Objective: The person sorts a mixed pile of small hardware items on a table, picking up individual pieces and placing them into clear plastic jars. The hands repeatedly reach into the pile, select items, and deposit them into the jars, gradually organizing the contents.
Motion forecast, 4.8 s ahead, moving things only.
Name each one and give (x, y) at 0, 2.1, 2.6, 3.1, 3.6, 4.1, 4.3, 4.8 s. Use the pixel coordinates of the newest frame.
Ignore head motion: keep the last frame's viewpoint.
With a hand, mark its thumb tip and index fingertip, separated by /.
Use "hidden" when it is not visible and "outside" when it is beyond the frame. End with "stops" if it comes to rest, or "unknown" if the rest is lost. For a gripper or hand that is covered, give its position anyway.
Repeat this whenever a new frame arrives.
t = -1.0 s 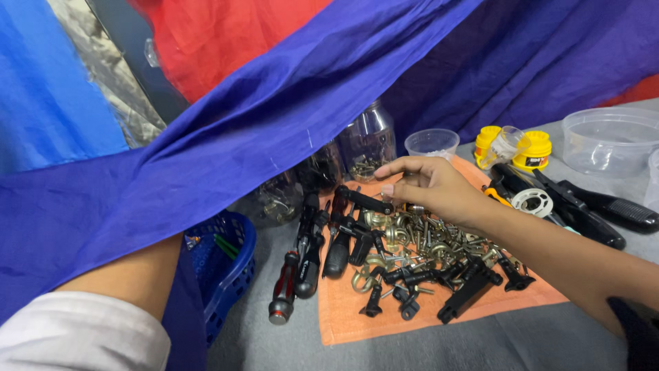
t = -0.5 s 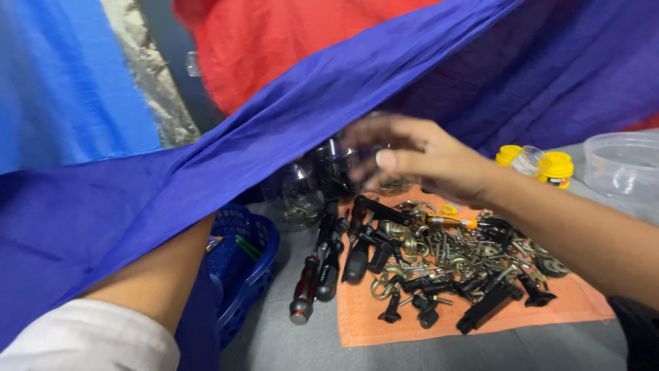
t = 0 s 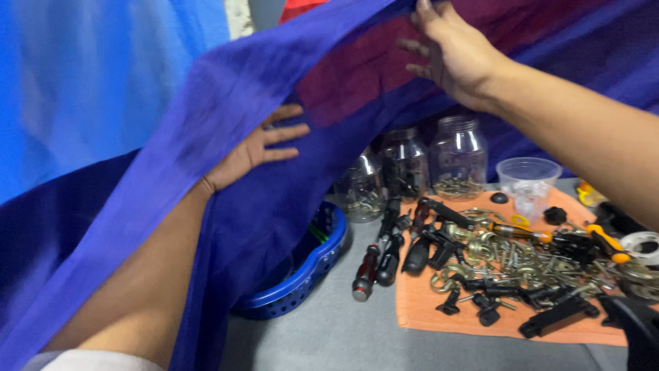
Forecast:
purple cloth sheet: (309, 72) outside outside (392, 91) stops
right hand: (420, 4)/outside outside outside outside (410, 59)/(393, 46) (496, 125)/(481, 116) (500, 162)/(488, 154) (496, 204)/(486, 192)

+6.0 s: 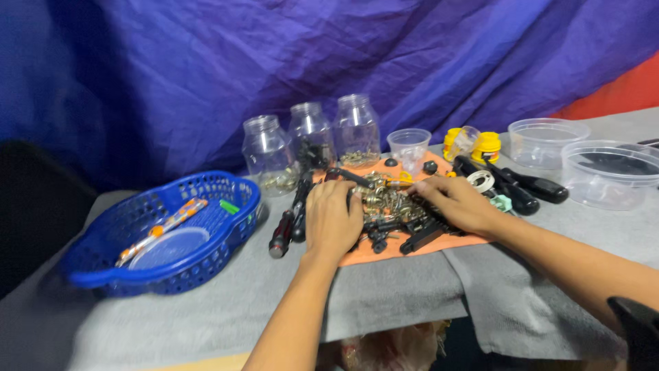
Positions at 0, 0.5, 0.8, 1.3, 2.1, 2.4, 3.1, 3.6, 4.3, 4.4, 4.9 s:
small brass fitting: hidden (391, 208) (387, 176) (353, 140) hidden hidden hidden hidden hidden hidden hidden
brass pipe clamp: hidden hidden hidden hidden (352, 177) (337, 166) (262, 71) (264, 99) hidden hidden hidden
left hand: (356, 194)/(352, 186) (366, 196)/(366, 187) (377, 202)/(378, 182) (376, 207)/(380, 196) (355, 182)/(353, 165) (336, 178)/(333, 154) (275, 72)/(258, 69) (262, 97)/(249, 94) (338, 138)/(334, 128) (353, 162)/(352, 152) (371, 201)/(370, 190)
right hand: (418, 186)/(409, 192) (402, 212)/(395, 204) (395, 181)/(395, 178) (361, 141)/(355, 137) (277, 103)/(258, 77) (321, 132)/(307, 111) (375, 195)/(361, 182) (373, 196)/(358, 181) (402, 192)/(386, 174) (408, 196)/(393, 177) (412, 202)/(403, 180)

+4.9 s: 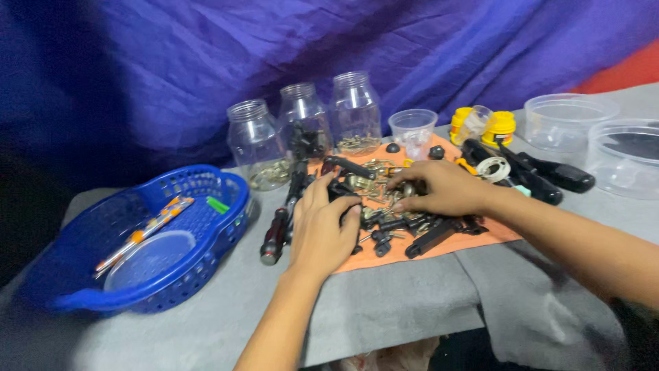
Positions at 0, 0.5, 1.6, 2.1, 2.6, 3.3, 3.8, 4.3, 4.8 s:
brass pipe clamp: (346, 220) (344, 220) (329, 210) (333, 221) (330, 222) (325, 223) (251, 112) (243, 98) hidden
brass pipe clamp: hidden hidden (374, 193) (372, 188) (375, 187) (360, 184) (344, 179) (355, 180) (327, 129)
left hand: (354, 213)/(353, 202) (351, 223)/(350, 214) (343, 207)/(336, 201) (347, 218)/(345, 212) (325, 229)/(339, 221) (337, 223)/(342, 213) (246, 108)/(240, 105) (236, 90)/(231, 92) (310, 190)/(310, 186)
right hand: (399, 213)/(390, 189) (397, 211)/(386, 191) (381, 206)/(372, 192) (379, 197)/(372, 182) (384, 197)/(377, 183) (371, 190)/(362, 178) (353, 184)/(343, 175) (363, 186)/(353, 174) (332, 134)/(323, 123)

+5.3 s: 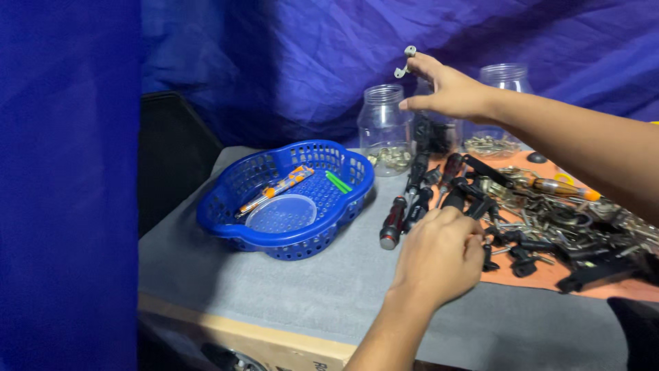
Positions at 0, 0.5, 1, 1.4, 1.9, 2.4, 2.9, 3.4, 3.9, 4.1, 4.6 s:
brass pipe clamp: (406, 62) (387, 113) hidden hidden hidden hidden hidden hidden hidden hidden hidden
brass pipe clamp: hidden hidden hidden (463, 238) (451, 225) (447, 225) (450, 222) (449, 222) (447, 223) (447, 222) (453, 194)
brass pipe clamp: hidden hidden hidden (534, 212) (533, 215) (528, 218) (526, 220) (526, 220) (518, 206) (517, 202) (510, 183)
left hand: (475, 237)/(475, 235) (478, 240)/(471, 230) (483, 246)/(474, 225) (482, 258)/(475, 227) (467, 239)/(460, 214) (465, 241)/(456, 213) (471, 232)/(455, 211) (468, 232)/(455, 212) (468, 232)/(452, 212) (468, 232)/(453, 213) (467, 205)/(460, 182)
right hand: (406, 107)/(410, 58) (416, 128)/(399, 95) (496, 189)/(471, 179) (535, 226)/(523, 212) (547, 211)/(529, 202) (546, 209)/(526, 198) (545, 213)/(520, 209) (538, 216)/(504, 218) (529, 207)/(499, 206) (515, 210)/(498, 198) (510, 189)/(492, 176)

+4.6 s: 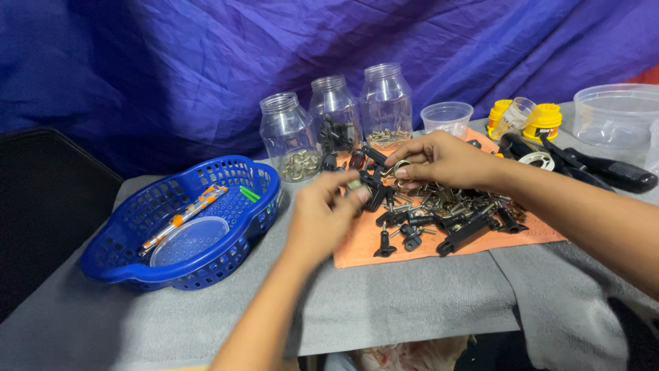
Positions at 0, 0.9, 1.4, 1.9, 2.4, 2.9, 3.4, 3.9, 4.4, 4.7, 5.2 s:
brass pipe clamp: (354, 187) (288, 96) hidden hidden hidden hidden hidden hidden hidden hidden hidden
brass pipe clamp: (398, 169) (394, 161) (364, 141) (292, 64) hidden hidden hidden hidden hidden hidden hidden
brass pipe clamp: hidden hidden hidden hidden hidden hidden (443, 203) (404, 199) (395, 209) (388, 211) (281, 90)
left hand: (361, 193)/(355, 175) (286, 92)/(277, 96) (338, 201)/(334, 195) (346, 221)/(346, 215) (346, 221)/(347, 216) (347, 227)/(346, 221) (351, 229)/(350, 226) (378, 227)/(364, 201) (384, 217)/(382, 206) (375, 203)/(380, 195) (277, 86)/(279, 83)
right hand: (399, 174)/(385, 165) (394, 166)/(383, 159) (370, 137)/(369, 132) (307, 88)/(293, 65) (321, 114)/(303, 97) (424, 198)/(405, 193) (453, 205)/(443, 196) (415, 197)/(406, 197) (400, 202)/(392, 205) (398, 199)/(389, 199) (406, 205)/(399, 202)

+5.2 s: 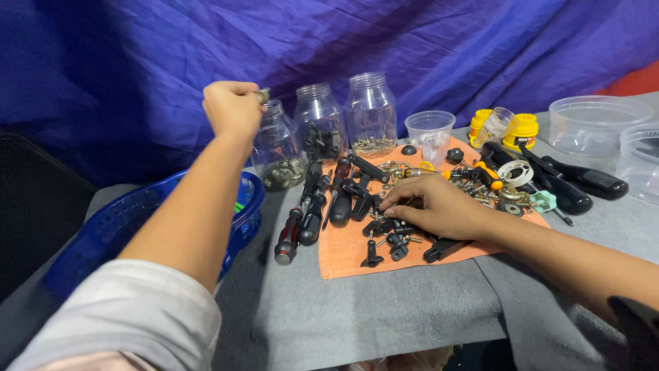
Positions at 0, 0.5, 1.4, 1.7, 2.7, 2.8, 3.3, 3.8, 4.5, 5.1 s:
brass pipe clamp: hidden (383, 212) (268, 87) (249, 94) hidden hidden hidden hidden hidden hidden
brass pipe clamp: hidden hidden hidden hidden (393, 183) (391, 187) (382, 218) (389, 218) (450, 158) (450, 158)
left hand: (258, 93)/(260, 90) (274, 106)/(261, 94) (343, 229)/(347, 224) (340, 229)/(345, 222) (344, 232)/(346, 228) (345, 233)/(347, 229) (377, 248)/(371, 237) (387, 239)/(382, 227) (364, 218)/(368, 216) (365, 216)/(366, 215)
right hand: (391, 213)/(384, 209) (387, 213)/(379, 210) (282, 101)/(274, 89) (271, 113)/(255, 88) (396, 191)/(395, 183) (395, 196)/(393, 187) (393, 227)/(392, 221) (397, 243)/(392, 219) (434, 173)/(454, 178) (447, 152)/(455, 173)

